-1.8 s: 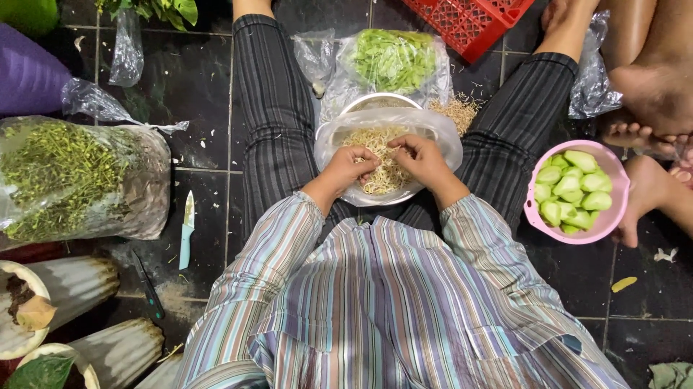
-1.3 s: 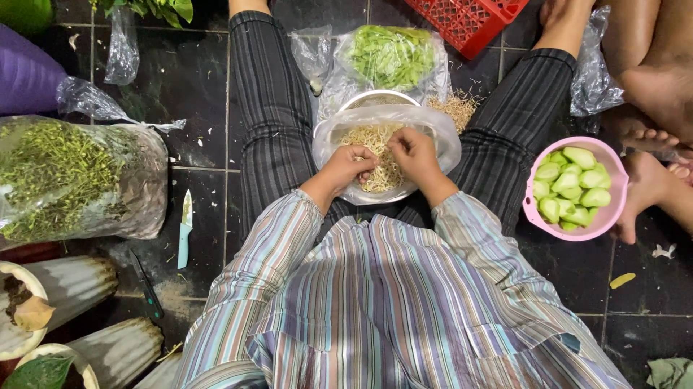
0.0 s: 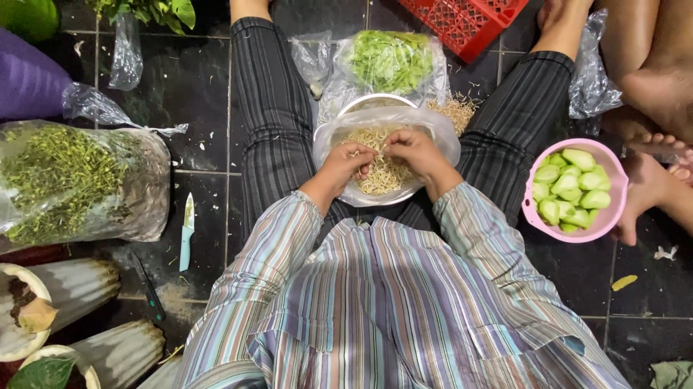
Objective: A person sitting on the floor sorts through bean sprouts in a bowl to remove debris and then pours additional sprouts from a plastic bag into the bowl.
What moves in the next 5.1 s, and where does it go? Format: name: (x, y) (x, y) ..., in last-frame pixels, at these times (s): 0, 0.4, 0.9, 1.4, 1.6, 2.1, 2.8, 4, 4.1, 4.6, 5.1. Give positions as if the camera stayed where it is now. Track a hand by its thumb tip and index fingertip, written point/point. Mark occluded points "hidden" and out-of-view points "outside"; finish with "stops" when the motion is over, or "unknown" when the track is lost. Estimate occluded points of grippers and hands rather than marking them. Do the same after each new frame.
small bunch of bean sprout pieces: (358, 158) (351, 153) (347, 149) (347, 148) (348, 149) (348, 151) (350, 153) (358, 161) (358, 163) (359, 154) (359, 155)
left hand: (371, 154)/(373, 151) (364, 146)/(365, 146) (364, 147)/(363, 145) (363, 147)/(361, 143) (365, 148)/(362, 145) (366, 148)/(362, 145) (369, 153)/(366, 150) (363, 148)/(368, 145) (365, 151)/(369, 147) (377, 157)/(377, 151) (376, 159)/(375, 153)
right hand: (384, 149)/(385, 146) (377, 152)/(377, 145) (373, 159)/(377, 152) (375, 156)/(375, 155) (376, 158)/(375, 156) (377, 151)/(378, 153) (373, 150)/(374, 148) (414, 148)/(420, 148) (412, 151)/(418, 153) (400, 151)/(397, 154) (377, 153)/(379, 149)

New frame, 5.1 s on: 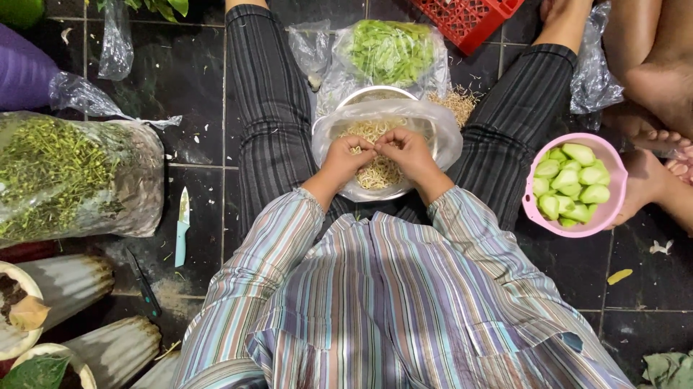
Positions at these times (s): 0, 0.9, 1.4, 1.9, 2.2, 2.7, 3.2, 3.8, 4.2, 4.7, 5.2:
left hand: (374, 153)/(373, 147) (362, 140)/(364, 143) (366, 142)/(365, 145) (377, 154)/(376, 145) (372, 144)/(371, 141) (373, 143)/(370, 140) (365, 143)/(366, 136) (361, 137)/(362, 141) (365, 142)/(365, 143) (375, 152)/(373, 147) (377, 162)/(374, 155)
right hand: (375, 147)/(377, 143) (406, 148)/(410, 145) (404, 146)/(405, 140) (384, 157)/(387, 152) (385, 145)/(384, 147) (379, 151)/(379, 147) (406, 140)/(404, 137) (404, 155)/(407, 153) (400, 153)/(403, 154) (385, 148)/(383, 146) (372, 156)/(376, 150)

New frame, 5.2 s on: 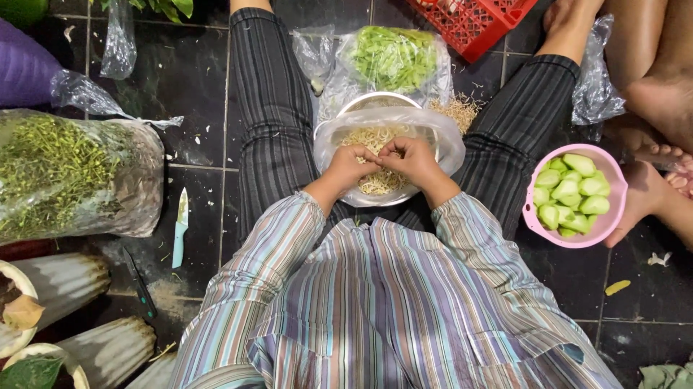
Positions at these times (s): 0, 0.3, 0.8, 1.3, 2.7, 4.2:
left hand: (381, 168)/(378, 161) (381, 169)/(380, 164) (357, 145)/(364, 141) (376, 157)/(375, 150) (362, 145)/(364, 145) (380, 157)/(377, 149)
right hand: (377, 162)/(380, 156) (385, 157)/(385, 158) (384, 171)/(385, 163) (382, 155)/(381, 156) (412, 140)/(416, 140) (390, 145)/(391, 146)

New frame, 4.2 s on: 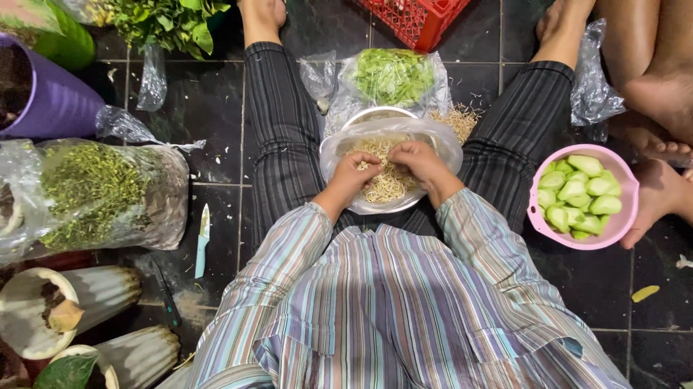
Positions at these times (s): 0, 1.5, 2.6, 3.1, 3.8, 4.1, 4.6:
small bunch of bean sprout pieces: (363, 165) (359, 174) (360, 178) (363, 171) (364, 178) (365, 180) (363, 171)
left hand: (381, 169)/(379, 162) (360, 158)/(362, 160) (368, 162)/(370, 163) (381, 173)/(378, 172) (371, 165)/(376, 167) (369, 163)/(375, 170) (375, 162)/(379, 156)
right hand: (390, 157)/(390, 158) (413, 145)/(413, 140) (398, 153)/(400, 156) (379, 166)/(382, 163) (408, 143)/(406, 138) (401, 151)/(405, 152) (400, 154)/(401, 159)

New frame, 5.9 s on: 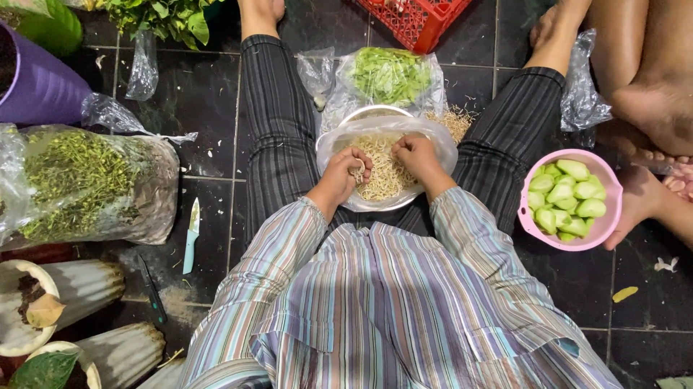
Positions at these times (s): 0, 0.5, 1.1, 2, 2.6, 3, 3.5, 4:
left hand: (361, 160)/(364, 158) (361, 160)/(366, 158) (375, 164)/(377, 163) (369, 159)/(371, 152) (373, 163)/(375, 155) (375, 162)/(373, 159) (376, 169)/(374, 166) (363, 156)/(366, 156)
right hand: (394, 149)/(395, 150) (393, 160)/(396, 158) (385, 169)/(383, 165) (400, 152)/(401, 152) (390, 161)/(392, 155) (386, 159)/(386, 157) (378, 161)/(381, 159) (392, 157)/(394, 159)

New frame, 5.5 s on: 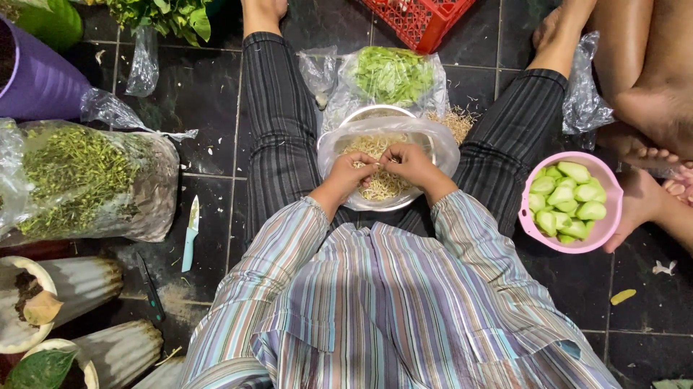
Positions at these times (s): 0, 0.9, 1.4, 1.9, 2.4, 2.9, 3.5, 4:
left hand: (376, 167)/(376, 163) (374, 163)/(373, 157) (365, 158)/(368, 153) (369, 162)/(369, 156) (374, 164)/(374, 157) (374, 164)/(374, 160) (370, 165)/(371, 163) (361, 155)/(363, 157)
right hand: (380, 166)/(382, 164) (380, 167)/(379, 165) (399, 148)/(400, 144) (391, 169)/(390, 163) (385, 159)/(386, 159) (380, 162)/(382, 164) (390, 152)/(387, 149) (382, 168)/(384, 161)

